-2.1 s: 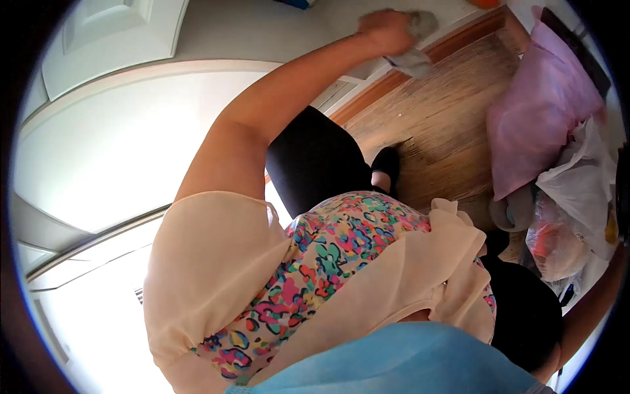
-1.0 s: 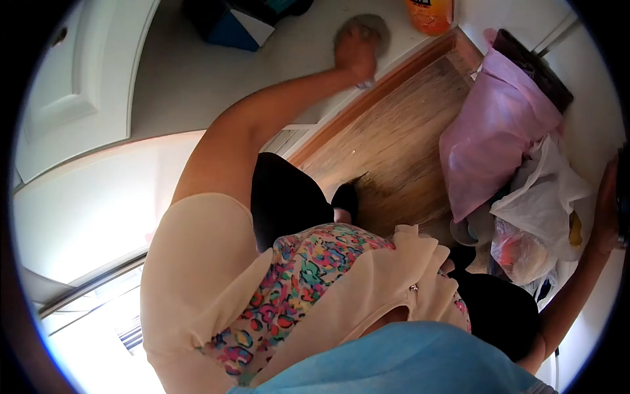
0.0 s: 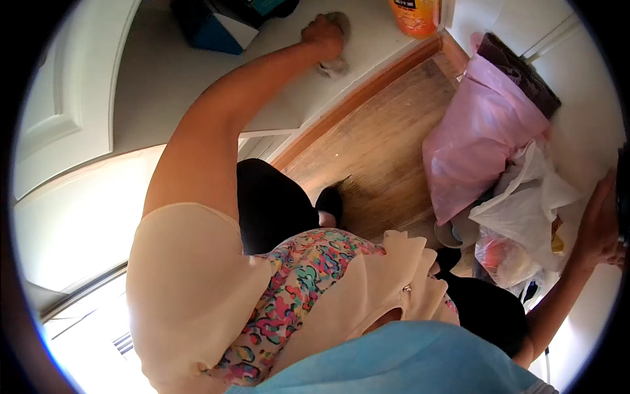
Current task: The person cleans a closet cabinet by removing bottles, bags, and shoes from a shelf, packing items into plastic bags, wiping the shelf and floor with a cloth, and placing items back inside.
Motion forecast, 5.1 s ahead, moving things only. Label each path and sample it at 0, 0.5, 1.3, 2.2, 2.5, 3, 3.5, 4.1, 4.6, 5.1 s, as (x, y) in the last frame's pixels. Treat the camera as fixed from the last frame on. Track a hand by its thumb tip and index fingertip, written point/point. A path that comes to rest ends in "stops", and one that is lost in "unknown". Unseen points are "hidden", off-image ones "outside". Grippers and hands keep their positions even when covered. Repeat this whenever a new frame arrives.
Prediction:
gray cleaning cloth: (335, 44) (325, 46) (342, 25) (317, 126) (349, 99) (378, 127) (297, 59) (287, 58) (289, 65) (330, 110)
left hand: (330, 46)/(326, 36) (327, 42)/(323, 38) (346, 21)/(344, 7) (327, 130)/(322, 118) (342, 94)/(339, 85) (368, 109)/(380, 91) (305, 60)/(287, 40) (282, 48)/(276, 46) (291, 60)/(279, 51) (335, 98)/(328, 102)

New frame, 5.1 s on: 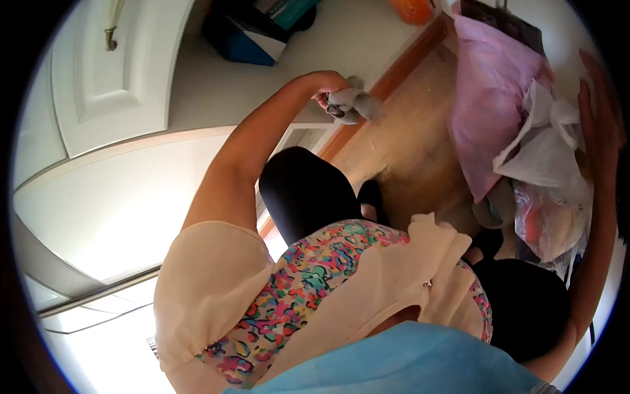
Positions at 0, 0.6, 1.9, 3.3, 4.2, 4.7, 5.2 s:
gray cleaning cloth: (349, 102) (337, 34) (387, 56) (388, 49) (383, 42) outside (411, 27)
orange juice bottle: (413, 9) (413, 9) (413, 9) (283, 62) (263, 57) stops
left hand: (352, 90)/(347, 96) (354, 48)/(336, 26) (376, 76)/(397, 62) (393, 72)/(401, 45) (392, 55)/(390, 26) outside (413, 41)/(420, 19)
right hand: (589, 86)/(584, 54) (581, 66)/(583, 59) unknown

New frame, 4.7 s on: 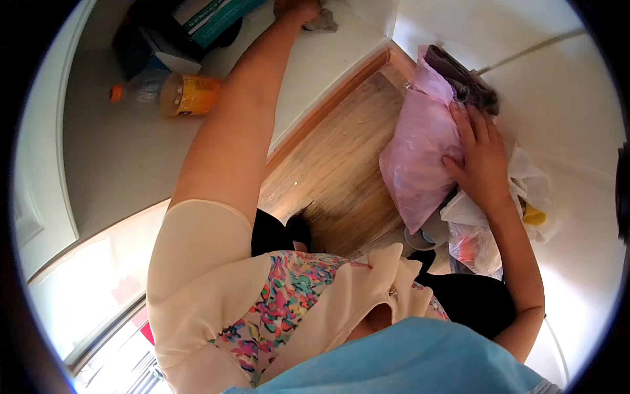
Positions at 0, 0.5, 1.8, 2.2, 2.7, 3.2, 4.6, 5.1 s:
gray cleaning cloth: (317, 18) (347, 56) (272, 48) (282, 102) (274, 34) (292, 25) hidden (352, 31)
left hand: (326, 3)/outside (349, 71)/(362, 45) (281, 35)/(273, 31) (283, 111)/(277, 87) (279, 35)/(266, 18) (297, 0)/outside outside (354, 52)/(356, 28)
right hand: (455, 157)/(457, 105) (454, 157)/(452, 108) (452, 152)/(453, 104) (453, 153)/(454, 105) (455, 151)/(454, 104) (453, 151)/(451, 104) (451, 153)/(453, 107) (451, 157)/(471, 106)

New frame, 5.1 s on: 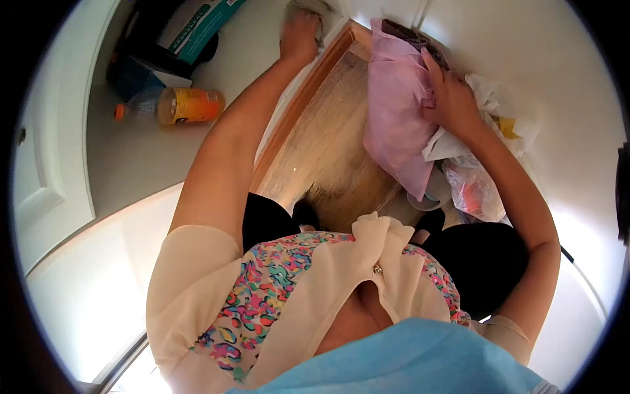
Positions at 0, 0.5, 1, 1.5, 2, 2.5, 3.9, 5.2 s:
gray cleaning cloth: (310, 20) (317, 164) (316, 152) (313, 155) (304, 158) (302, 161) (292, 167) (292, 167)
pink bag with dark fabric: (402, 103) (401, 117) (335, 120) (243, 41) (217, 89) (227, 82) stops
white plastic bag with red lettering: (482, 126) (482, 126) (482, 126) (482, 126) (482, 126) (372, 117) (366, 124) (386, 138)
clear bag with orange and white contents: (474, 189) (474, 189) (474, 189) (474, 189) (474, 189) (474, 189) (481, 180) (383, 124)
left hand: (318, 38)/(314, 16) (316, 160)/(340, 154) (311, 152)/(315, 147) (306, 155)/(310, 151) (299, 156)/(302, 155) (301, 161)/(316, 155) (340, 86)/(345, 93) (352, 218)/(369, 212)
right hand: (425, 106)/(426, 52) (424, 109)/(435, 86) (363, 82)/(364, 72) outside (212, 67)/(229, 39) (371, 120)/(381, 83) (494, 171)/(501, 146) (398, 150)/(405, 141)

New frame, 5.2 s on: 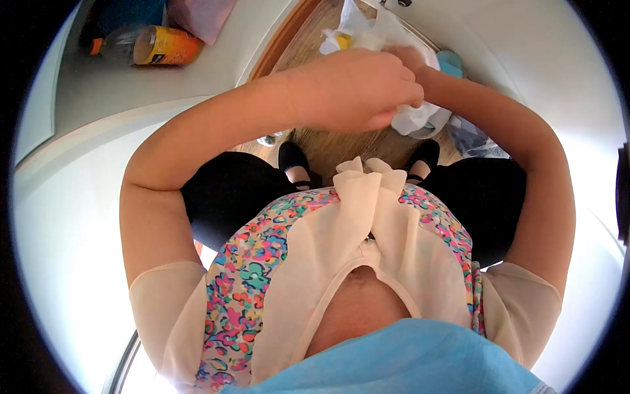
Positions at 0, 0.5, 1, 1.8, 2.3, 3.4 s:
white plastic bag with red lettering: (384, 54) (427, 86) (419, 74) (371, 13) (286, 53) (291, 59)
clear bag with orange and white contents: (379, 41) (403, 78) (381, 58) (333, 22) (319, 29) hidden
gray and blue pair of slippers: (443, 89) (443, 89) (443, 89) (432, 88) (458, 46) (340, 14)
left hand: (385, 108)/(401, 100) (395, 133)/(409, 129) unknown
right hand: (393, 70)/(397, 62) (392, 24)/(394, 21) unknown

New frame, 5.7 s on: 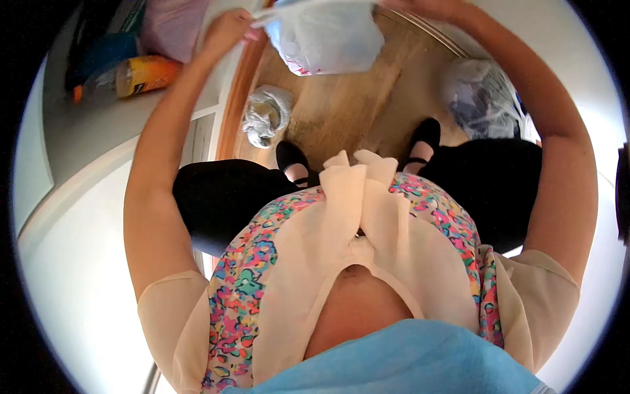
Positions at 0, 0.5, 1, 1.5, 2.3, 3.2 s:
white plastic bag with red lettering: (325, 37) (318, 33) (317, 50) (316, 57) stops
left hand: (252, 15)/(254, 23) outside outside outside (329, 20)/(333, 1) (315, 12)/(323, 7)
right hand: (385, 7)/(391, 1) outside outside/(313, 2) (313, 10)/(326, 11) (325, 25)/(321, 15) (322, 10)/(312, 2)

